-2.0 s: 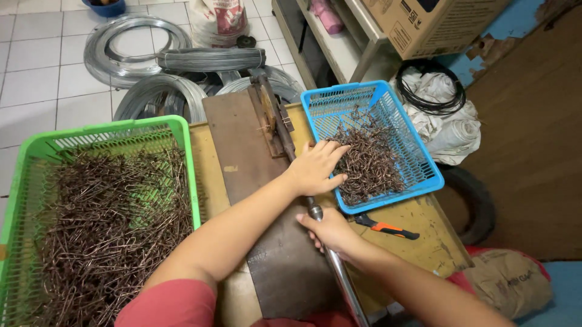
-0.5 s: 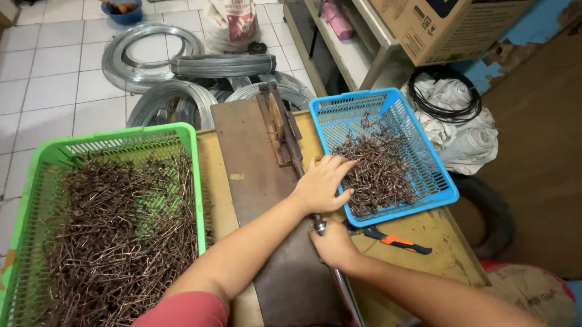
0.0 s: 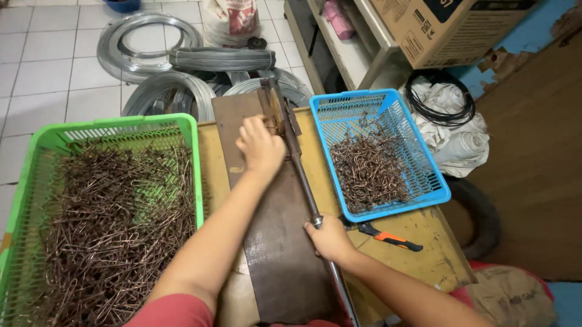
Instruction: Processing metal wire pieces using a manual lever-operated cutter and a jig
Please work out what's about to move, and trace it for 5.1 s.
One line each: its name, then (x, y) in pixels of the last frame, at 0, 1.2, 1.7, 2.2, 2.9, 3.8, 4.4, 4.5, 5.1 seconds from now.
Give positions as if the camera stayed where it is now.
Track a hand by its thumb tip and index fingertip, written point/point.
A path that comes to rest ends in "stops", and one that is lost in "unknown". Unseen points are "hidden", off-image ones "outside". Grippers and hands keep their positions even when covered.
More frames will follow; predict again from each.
long steel cutter lever: (316, 216) (325, 208) (316, 216) (315, 216) (316, 217) (314, 218) (315, 206) stops
bent copper-colored wire piece: (274, 130) (283, 148) (289, 145) (278, 144) (289, 150) hidden hidden hidden hidden
left hand: (272, 141)/(264, 119) (276, 147)/(278, 143) (280, 139)/(282, 134) (279, 134)/(279, 132) (290, 140)/(291, 137) (325, 208)/(330, 192) (168, 187)/(166, 178) (174, 190)/(172, 184) (156, 182)/(155, 180)
right hand: (306, 225)/(309, 233) (315, 218)/(325, 195) (305, 224)/(313, 206) (304, 224)/(312, 205) (305, 224)/(311, 207) (302, 224)/(311, 205) (304, 220)/(312, 189) stops

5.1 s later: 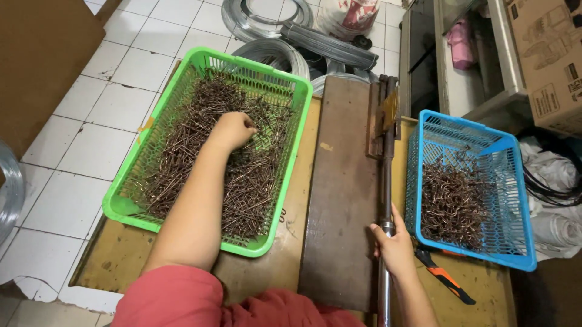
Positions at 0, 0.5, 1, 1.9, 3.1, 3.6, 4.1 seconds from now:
long steel cutter lever: (387, 220) (384, 223) (414, 201) (399, 209) (396, 211) (394, 210) (392, 215)
bent copper-colored wire piece: hidden (307, 130) (360, 124) (373, 122) (379, 122) (396, 121) (396, 121)
left hand: (258, 131)/(255, 130) (295, 126)/(294, 125) (351, 124)/(353, 127) (365, 121)/(364, 122) (374, 120)/(374, 118) (447, 199)/(458, 165) (439, 204)/(457, 176)
right hand: (372, 226)/(390, 200) (372, 227)/(386, 206) (405, 210)/(416, 185) (389, 216)/(403, 191) (387, 212)/(396, 195) (384, 212)/(389, 202) (378, 215)/(386, 217)

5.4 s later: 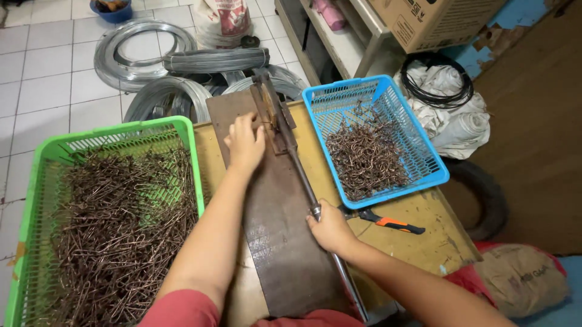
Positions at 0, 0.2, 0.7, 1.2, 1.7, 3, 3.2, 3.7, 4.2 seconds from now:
long steel cutter lever: (315, 207) (314, 207) (326, 194) (316, 212) (311, 213) (308, 215) (310, 210) (310, 205) (309, 203)
bent copper-colored wire piece: (269, 124) (267, 125) (272, 139) (276, 151) (282, 154) hidden hidden hidden hidden
left hand: (262, 128)/(254, 115) (263, 127)/(264, 123) (270, 137)/(273, 134) (275, 135)/(273, 137) (286, 139)/(282, 138) (307, 214)/(310, 192) (218, 189)/(224, 180) (176, 206)/(173, 202) (187, 191)/(189, 181)
right hand: (308, 217)/(314, 215) (307, 219)/(314, 215) (317, 205)/(322, 187) (307, 220)/(315, 201) (302, 221)/(309, 204) (298, 223)/(302, 208) (298, 221)/(308, 205) (302, 215)/(308, 203) (301, 213)/(307, 200)

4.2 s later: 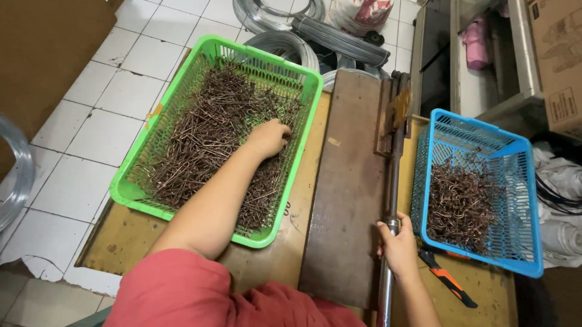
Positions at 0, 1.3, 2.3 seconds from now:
long steel cutter lever: (391, 219) (438, 212) (405, 214)
bent copper-colored wire piece: hidden (366, 129) (381, 120)
left hand: (286, 142)/(291, 135) (360, 133)/(365, 128) (378, 125)/(382, 119)
right hand: (379, 223)/(390, 215) (424, 220)/(435, 193) (393, 219)/(410, 194)

